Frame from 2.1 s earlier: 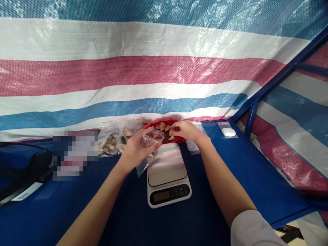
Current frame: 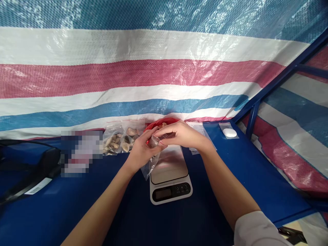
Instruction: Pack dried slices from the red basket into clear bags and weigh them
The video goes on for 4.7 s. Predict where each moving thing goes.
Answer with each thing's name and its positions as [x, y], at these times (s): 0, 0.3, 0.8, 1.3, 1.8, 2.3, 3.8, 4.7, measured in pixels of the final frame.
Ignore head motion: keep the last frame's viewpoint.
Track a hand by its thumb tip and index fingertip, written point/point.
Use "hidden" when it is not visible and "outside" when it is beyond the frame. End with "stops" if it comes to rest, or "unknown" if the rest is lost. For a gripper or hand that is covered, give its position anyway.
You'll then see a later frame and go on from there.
clear zip bag with dried slices: [151, 156] [151, 150] [149, 149] [150, 149] [153, 152] [152, 154] [170, 154] [170, 154]
tan dried slice: [173, 137] [173, 137] [171, 135] [172, 133] [161, 134] hidden hidden hidden
left hand: [167, 145]/[161, 127] [164, 141]/[158, 126] [161, 140]/[155, 124] [162, 141]/[155, 125] [167, 146]/[163, 128] [166, 146]/[162, 128] [145, 166]/[146, 153] [144, 170]/[143, 155]
right hand: [161, 142]/[156, 144] [170, 131]/[165, 129] [173, 137]/[172, 141] [171, 134]/[171, 137] [163, 138]/[159, 138] [159, 140]/[154, 140] [198, 151]/[194, 147] [196, 159]/[191, 148]

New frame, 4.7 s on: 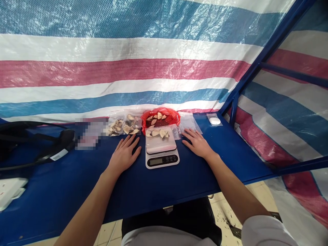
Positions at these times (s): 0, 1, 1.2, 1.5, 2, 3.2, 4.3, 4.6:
left hand: [140, 148]/[140, 138] [143, 140]/[144, 133] [151, 138]/[154, 130] [155, 139]/[157, 132] [154, 134]/[156, 130] [158, 117]/[157, 122] [157, 122]/[158, 126] [155, 124]/[155, 127]
right hand: [183, 141]/[181, 134] [182, 134]/[180, 129] [176, 132]/[176, 127] [175, 134]/[175, 130] [171, 131]/[169, 126] [171, 115]/[169, 115] [171, 122]/[170, 123] [171, 123]/[169, 124]

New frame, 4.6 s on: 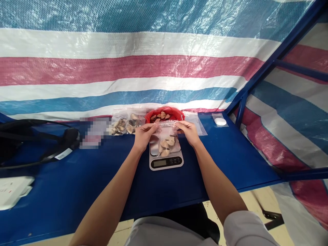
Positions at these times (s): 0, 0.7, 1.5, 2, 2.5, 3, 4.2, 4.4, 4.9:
left hand: [160, 125]/[159, 127] [157, 126]/[156, 127] [160, 127]/[159, 128] [162, 127]/[160, 128] [166, 124]/[164, 125] [165, 125]/[163, 127] [165, 128]/[164, 128] [164, 128]/[163, 127] [167, 128]/[165, 128]
right hand: [176, 123]/[174, 125] [175, 123]/[174, 126] [174, 123]/[174, 124] [174, 124]/[174, 126] [175, 124]/[173, 124] [172, 124]/[172, 126] [171, 128]/[169, 129] stops

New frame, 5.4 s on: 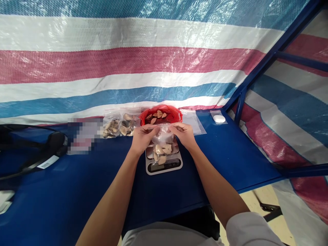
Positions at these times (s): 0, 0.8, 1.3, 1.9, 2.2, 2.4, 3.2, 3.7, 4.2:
clear zip bag with dried slices: [162, 145] [165, 146] [166, 145] [163, 143] [163, 143] [165, 140] [144, 131] [110, 116] [104, 114]
left hand: [161, 128]/[160, 128] [163, 129]/[162, 132] [162, 128]/[161, 131] [160, 126]/[160, 127] [159, 126]/[158, 127] [157, 125]/[156, 128] [130, 120]/[132, 120] [102, 121]/[100, 114] [110, 124]/[112, 117]
right hand: [168, 127]/[167, 129] [166, 128]/[166, 129] [166, 128]/[166, 130] [169, 125]/[168, 127] [170, 124]/[168, 126] [172, 122]/[170, 123] [150, 124]/[150, 123] [112, 112]/[110, 110] [115, 113]/[110, 111]

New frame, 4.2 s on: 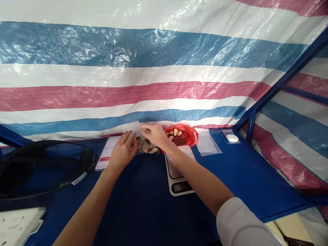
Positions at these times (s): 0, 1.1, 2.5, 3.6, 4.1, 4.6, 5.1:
clear zip bag with dried slices: [131, 131] [139, 141] stops
empty clear zip bag: [207, 142] [207, 142] [207, 142] [207, 142] [209, 142] [200, 154] [186, 155]
left hand: [137, 141]/[137, 134] [151, 151]/[151, 143] [163, 163]/[162, 154] [163, 163]/[162, 154] [163, 160]/[162, 154] [182, 145]/[180, 142] [180, 148]/[178, 145]
right hand: [141, 131]/[137, 129] [173, 150]/[168, 144] [203, 149]/[200, 143] [203, 148]/[200, 148] [212, 145]/[210, 145] [205, 152]/[198, 149] [195, 146]/[189, 145]

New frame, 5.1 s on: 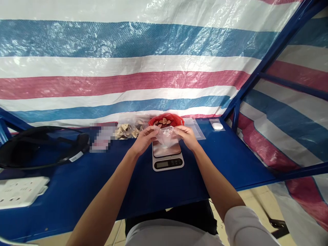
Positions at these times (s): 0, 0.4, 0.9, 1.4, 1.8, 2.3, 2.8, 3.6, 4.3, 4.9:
empty clear zip bag: [166, 138] [155, 135] [157, 137] [158, 141] [157, 137] [156, 139] [154, 137] [161, 135] stops
left hand: [159, 131]/[160, 130] [154, 126]/[155, 125] [160, 128]/[161, 129] unknown
right hand: [173, 130]/[171, 130] [170, 121]/[165, 124] [158, 125]/[157, 124] [161, 126]/[159, 124] [162, 124]/[161, 126] [159, 128]/[157, 127] [160, 129]/[160, 131] [165, 125]/[166, 128] [168, 124]/[167, 125] [162, 127]/[162, 130]

